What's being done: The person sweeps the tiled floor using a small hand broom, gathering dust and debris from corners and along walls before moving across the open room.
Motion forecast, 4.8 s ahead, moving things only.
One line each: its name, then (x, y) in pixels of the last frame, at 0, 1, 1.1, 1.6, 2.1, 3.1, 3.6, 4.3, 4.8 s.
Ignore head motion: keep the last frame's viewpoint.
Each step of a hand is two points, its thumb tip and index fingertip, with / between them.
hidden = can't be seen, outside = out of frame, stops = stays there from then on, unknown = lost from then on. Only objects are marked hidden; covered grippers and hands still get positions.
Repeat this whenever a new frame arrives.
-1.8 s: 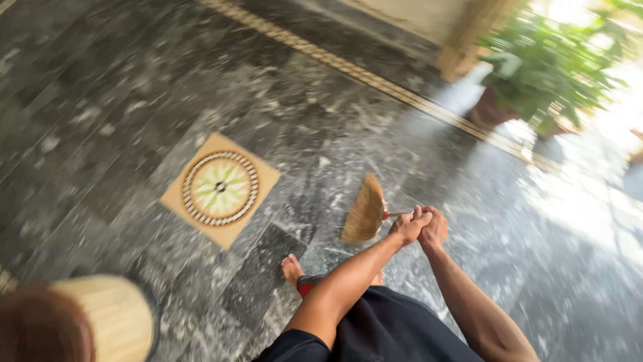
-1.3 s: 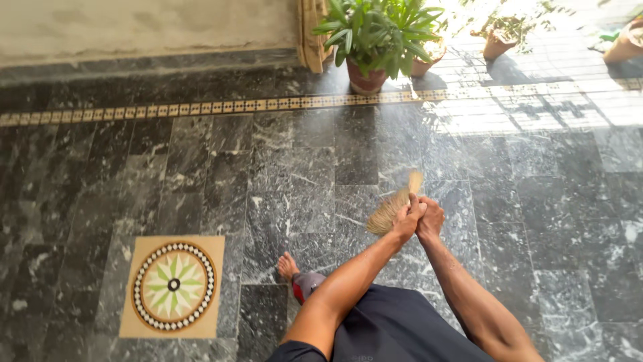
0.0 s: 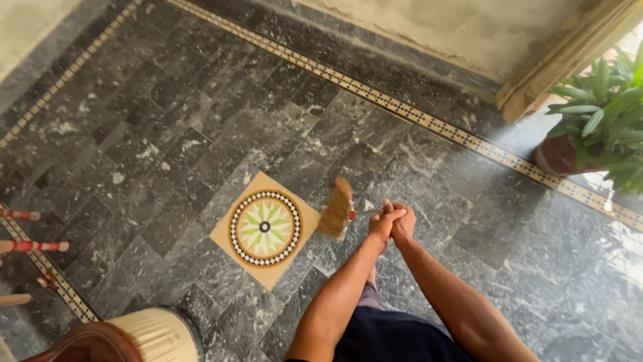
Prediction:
straw broom with thin handle: (341, 209) (517, 254) (562, 260) (447, 226) (342, 195) (404, 202) (464, 201) (472, 139) (374, 111)
left hand: (402, 212)/(397, 211) (560, 274)/(561, 276) (564, 275)/(564, 279) (489, 205)/(496, 208) (390, 193)/(386, 188) (480, 223)/(474, 225) (534, 229)/(531, 235) (446, 159)/(449, 154) (408, 129)/(399, 120)
right hand: (386, 202)/(388, 206) (551, 259)/(549, 264) (555, 260)/(554, 267) (475, 196)/(479, 204) (373, 185)/(378, 191) (466, 213)/(466, 218) (522, 216)/(520, 225) (475, 115)/(474, 121) (413, 102)/(411, 107)

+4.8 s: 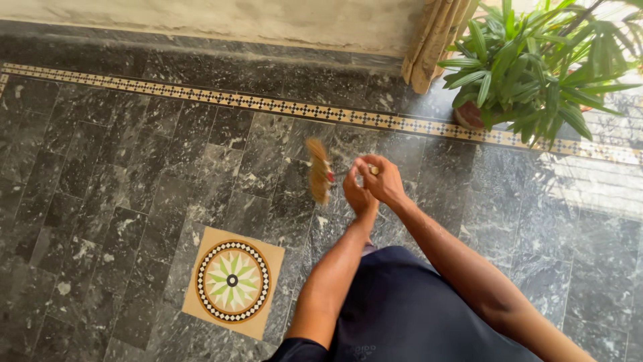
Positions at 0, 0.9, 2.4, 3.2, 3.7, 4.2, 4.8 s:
straw broom with thin handle: (321, 173) (410, 164) (281, 106) (426, 100) (456, 93) (353, 48) (307, 33)
left hand: (368, 172)/(355, 164) (455, 155)/(453, 155) (344, 113)/(319, 106) (444, 116)/(443, 108) (435, 100)/(427, 97) (363, 63)/(360, 65) (359, 53)/(348, 41)
right hand: (360, 161)/(361, 160) (444, 154)/(451, 152) (324, 109)/(326, 103) (430, 100)/(429, 95) (415, 58)/(416, 54) (341, 47)/(344, 44) (353, 34)/(354, 28)

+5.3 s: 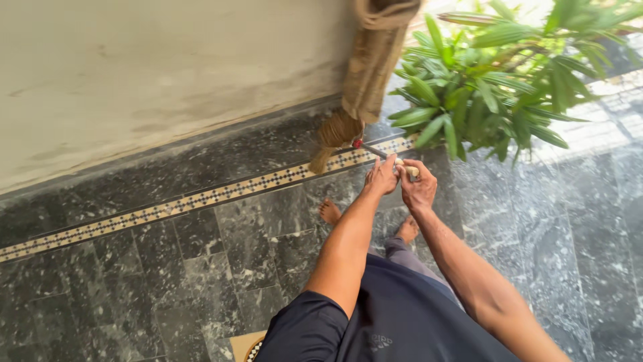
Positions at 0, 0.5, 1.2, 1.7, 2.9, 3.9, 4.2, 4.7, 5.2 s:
straw broom with thin handle: (340, 139) (396, 173) (373, 140) (376, 128) (461, 186) (395, 214) (468, 207) (523, 197) (410, 218)
left hand: (400, 170)/(394, 154) (420, 192)/(417, 179) (405, 172)/(401, 158) (417, 166)/(415, 151) (407, 181)/(401, 179) (422, 223)/(410, 210) (499, 216)/(481, 197) (476, 203)/(467, 201) (427, 217)/(416, 220)
right hand: (399, 167)/(406, 162) (418, 189)/(423, 187) (411, 182)/(414, 173) (424, 166)/(429, 159) (414, 180)/(418, 172) (433, 231)/(429, 223) (502, 221)/(501, 214) (506, 226)/(508, 213) (442, 228)/(441, 219)

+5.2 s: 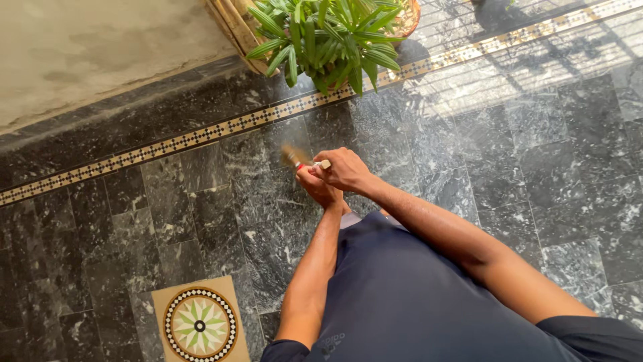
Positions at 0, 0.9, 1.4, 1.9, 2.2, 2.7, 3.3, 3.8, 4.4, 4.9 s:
straw broom with thin handle: (296, 160) (401, 113) (535, 48) (414, 90) (332, 118) (395, 97) (505, 40) (420, 75) (348, 140) (412, 119)
left hand: (321, 162)/(315, 166) (451, 125)/(437, 100) (490, 83)/(483, 72) (451, 66)/(424, 59) (420, 89)/(393, 76) (460, 104)/(444, 79) (521, 90)/(496, 67) (426, 81)/(405, 84) (394, 126)/(381, 124) (484, 95)/(469, 92)
right hand: (315, 166)/(319, 159) (448, 96)/(452, 95) (479, 51)/(476, 47) (415, 48)/(415, 48) (403, 66)/(402, 72) (453, 71)/(453, 73) (506, 40)/(504, 41) (417, 61)/(422, 66) (394, 122)/(394, 121) (468, 96)/(468, 95)

